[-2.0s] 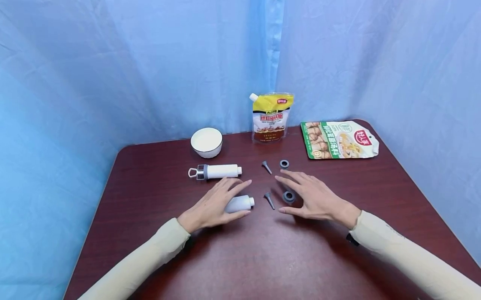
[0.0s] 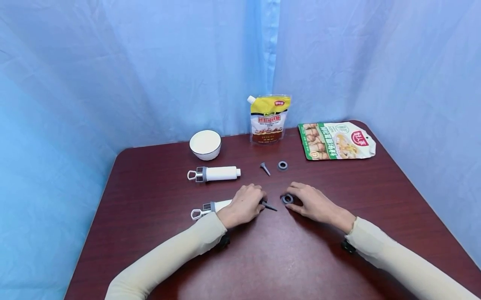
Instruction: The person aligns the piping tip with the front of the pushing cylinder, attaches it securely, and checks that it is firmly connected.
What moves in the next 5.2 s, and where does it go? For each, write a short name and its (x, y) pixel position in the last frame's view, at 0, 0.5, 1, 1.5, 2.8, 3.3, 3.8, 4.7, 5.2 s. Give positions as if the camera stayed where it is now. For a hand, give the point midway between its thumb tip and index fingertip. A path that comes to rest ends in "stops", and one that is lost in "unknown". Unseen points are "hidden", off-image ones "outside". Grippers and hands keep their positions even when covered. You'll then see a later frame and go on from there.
white piping syringe with gray plunger: (222, 206) (222, 206) (222, 206) (222, 206) (222, 206) (222, 206) (222, 206) (213, 208) (206, 209)
slender gray piping tip: (269, 207) (270, 199) (267, 191) (270, 188) (277, 191) (280, 192) (280, 193) (278, 193) (276, 196)
gray screw ring: (287, 198) (286, 199) (283, 194) (281, 191) (271, 190) (273, 190) (272, 191) (270, 191) (266, 195)
left hand: (268, 203) (269, 198) (266, 191) (269, 187) (272, 190) (263, 191) (238, 195) (225, 206) (224, 208)
right hand: (287, 200) (288, 200) (286, 194) (284, 191) (275, 190) (277, 190) (276, 191) (274, 192) (271, 195)

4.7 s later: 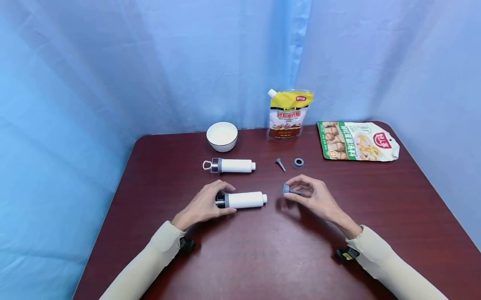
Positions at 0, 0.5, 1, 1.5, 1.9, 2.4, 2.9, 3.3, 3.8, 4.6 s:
white piping syringe with gray plunger: (239, 201) (232, 201) (221, 201) (221, 200) (217, 199) (209, 200) (210, 198) stops
slender gray piping tip: (295, 191) (292, 193) (288, 195) (287, 195) (284, 197) (279, 197) (279, 196) (280, 196) (283, 195) (279, 194)
gray screw ring: (286, 188) (283, 191) (279, 193) (277, 194) (273, 194) (269, 196) (270, 197) (271, 197) (271, 195) (269, 194)
right hand: (289, 189) (286, 192) (282, 193) (280, 194) (277, 195) (272, 196) (273, 197) (274, 198) (274, 192) (272, 194)

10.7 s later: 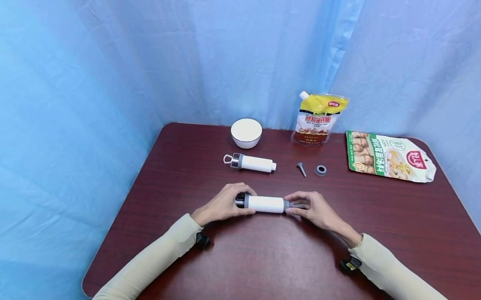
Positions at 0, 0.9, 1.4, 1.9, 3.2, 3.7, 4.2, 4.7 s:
gray screw ring: (321, 170) (321, 170) (321, 170) (321, 170) (322, 170) (322, 172) (320, 174) (313, 179)
left hand: (259, 204) (261, 201) (264, 196) (286, 173) (304, 165) (305, 168) (306, 169) (298, 168)
right hand: (289, 204) (289, 206) (291, 203) (310, 187) (324, 168) (323, 171) (320, 174) (316, 178)

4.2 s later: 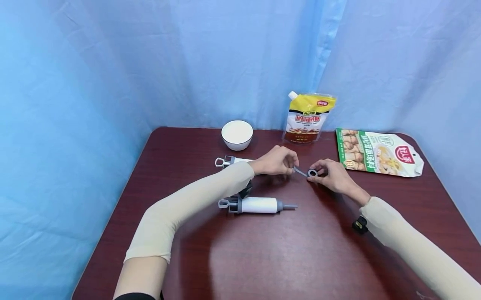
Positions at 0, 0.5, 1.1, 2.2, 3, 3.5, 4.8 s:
slender gray piping tip: (300, 172) (292, 173) (285, 178) (293, 196) (296, 193) (299, 190) (301, 187)
gray screw ring: (312, 173) (305, 178) (296, 179) (284, 195) (285, 190) (289, 187) (291, 184)
left hand: (298, 169) (289, 169) (281, 175) (283, 195) (262, 178) (242, 163) (236, 164)
right hand: (312, 173) (309, 178) (300, 180) (287, 195) (289, 191) (293, 188) (294, 185)

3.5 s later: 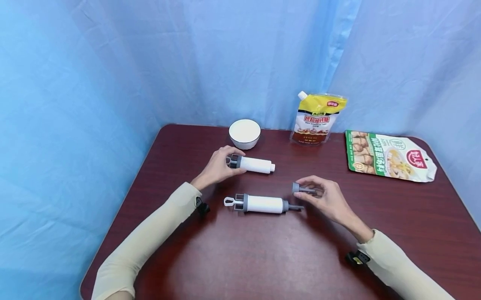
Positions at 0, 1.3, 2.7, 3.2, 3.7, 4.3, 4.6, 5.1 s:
white piping syringe with gray plunger: (252, 164) (250, 164) (264, 180) (265, 182) (263, 184) (262, 181) stops
slender gray piping tip: (307, 191) (309, 189) (304, 185) (309, 184) (309, 185) (307, 183) (310, 181) (305, 178)
gray screw ring: (296, 187) (298, 185) (293, 181) (294, 181) (292, 183) (292, 181) (294, 180) (293, 176)
left hand: (249, 162) (243, 163) (256, 176) (257, 179) (256, 180) (255, 177) stops
right hand: (300, 189) (302, 186) (297, 183) (298, 181) (295, 178) stops

